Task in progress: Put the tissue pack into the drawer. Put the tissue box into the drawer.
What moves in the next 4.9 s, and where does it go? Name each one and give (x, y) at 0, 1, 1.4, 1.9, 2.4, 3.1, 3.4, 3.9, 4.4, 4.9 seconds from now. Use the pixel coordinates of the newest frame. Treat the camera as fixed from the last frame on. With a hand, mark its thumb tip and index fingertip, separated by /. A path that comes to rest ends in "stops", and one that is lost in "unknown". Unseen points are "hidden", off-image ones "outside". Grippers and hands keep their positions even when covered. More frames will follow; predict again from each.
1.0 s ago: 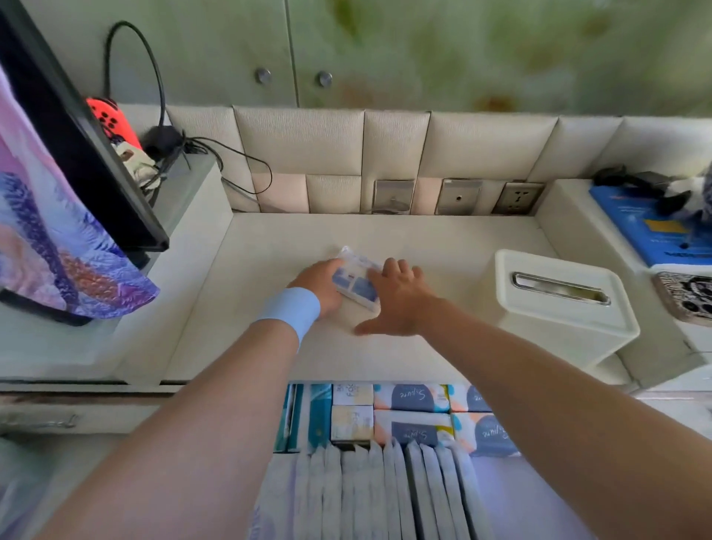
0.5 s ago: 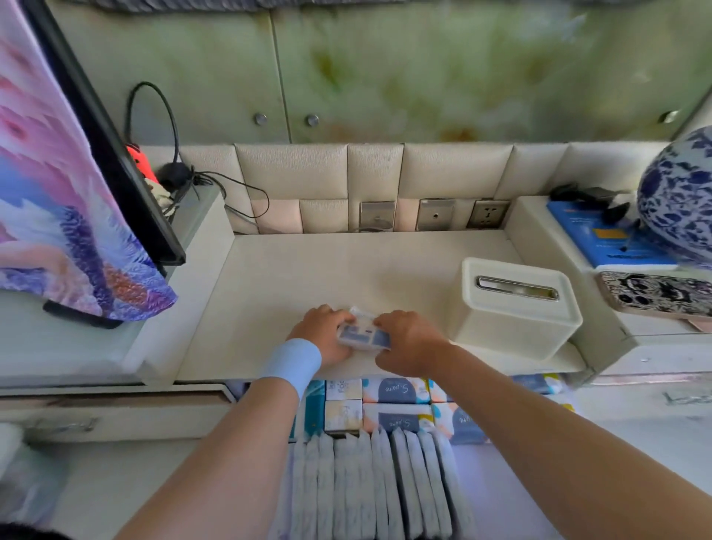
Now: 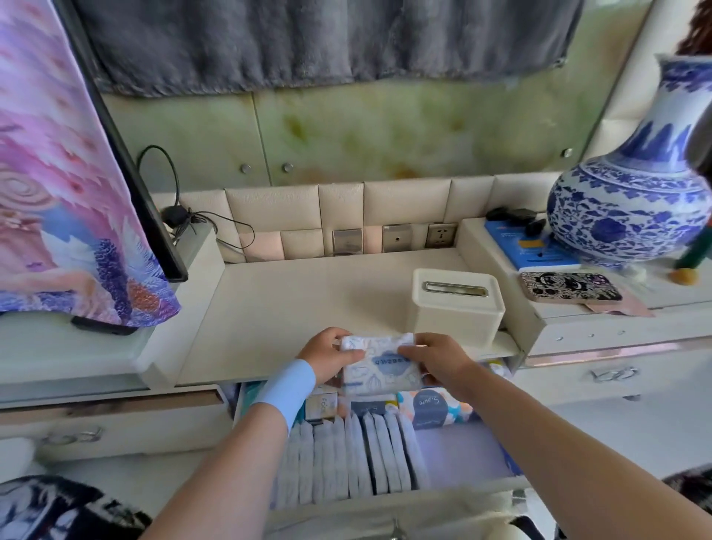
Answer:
white and blue tissue pack: (379, 364) (446, 433) (424, 457) (415, 459) (423, 454) (423, 454) (423, 454) hidden hidden hidden
cream plastic tissue box: (454, 305) (454, 305) (454, 305) (454, 305) (454, 305) (455, 322) (465, 352) (476, 427) (479, 439) (471, 449)
left hand: (363, 352)/(355, 342) (426, 409)/(423, 398) (408, 444)/(407, 410) (407, 446)/(407, 410) (417, 361)/(420, 353) (402, 328)/(411, 324) (423, 421)/(432, 425) (401, 462)/(421, 454) (401, 454)/(415, 446) (415, 433)/(412, 430)
right hand: (401, 352)/(400, 351) (454, 425)/(450, 423) (423, 451)/(421, 451) (418, 444)/(414, 440) (445, 362)/(432, 354) (456, 342)/(457, 308) (477, 379)/(469, 338) (499, 455)/(476, 405) (503, 464)/(476, 420) (475, 472)/(460, 434)

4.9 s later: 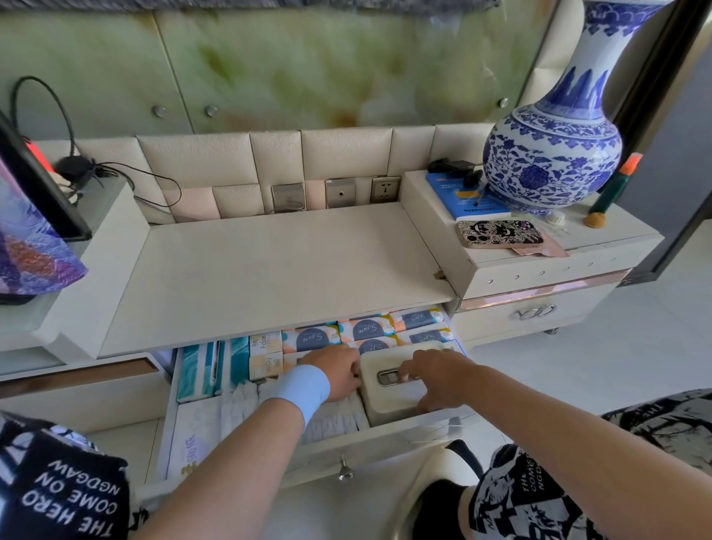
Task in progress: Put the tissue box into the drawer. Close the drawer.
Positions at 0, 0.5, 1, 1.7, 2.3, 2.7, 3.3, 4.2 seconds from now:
cream plastic tissue box: (403, 383) (412, 387) (412, 385) (410, 382) (414, 394) (406, 409) (406, 409) hidden
cream drawer with round knob: (323, 401) (323, 401) (323, 401) (323, 401) (323, 401) (322, 406) (319, 381) (314, 348)
left hand: (357, 377)/(355, 376) (375, 400)/(366, 361) (354, 401)/(367, 398) (346, 392)/(354, 383) (364, 401)/(367, 368) (341, 462)/(340, 410) (324, 390)/(315, 408) (278, 325)/(282, 331)
right hand: (411, 405)/(399, 374) (402, 408)/(399, 381) (396, 410)/(394, 380) (389, 415)/(379, 382) (385, 401)/(380, 377) (388, 442)/(397, 418) (387, 386)/(400, 392) (365, 329)/(361, 324)

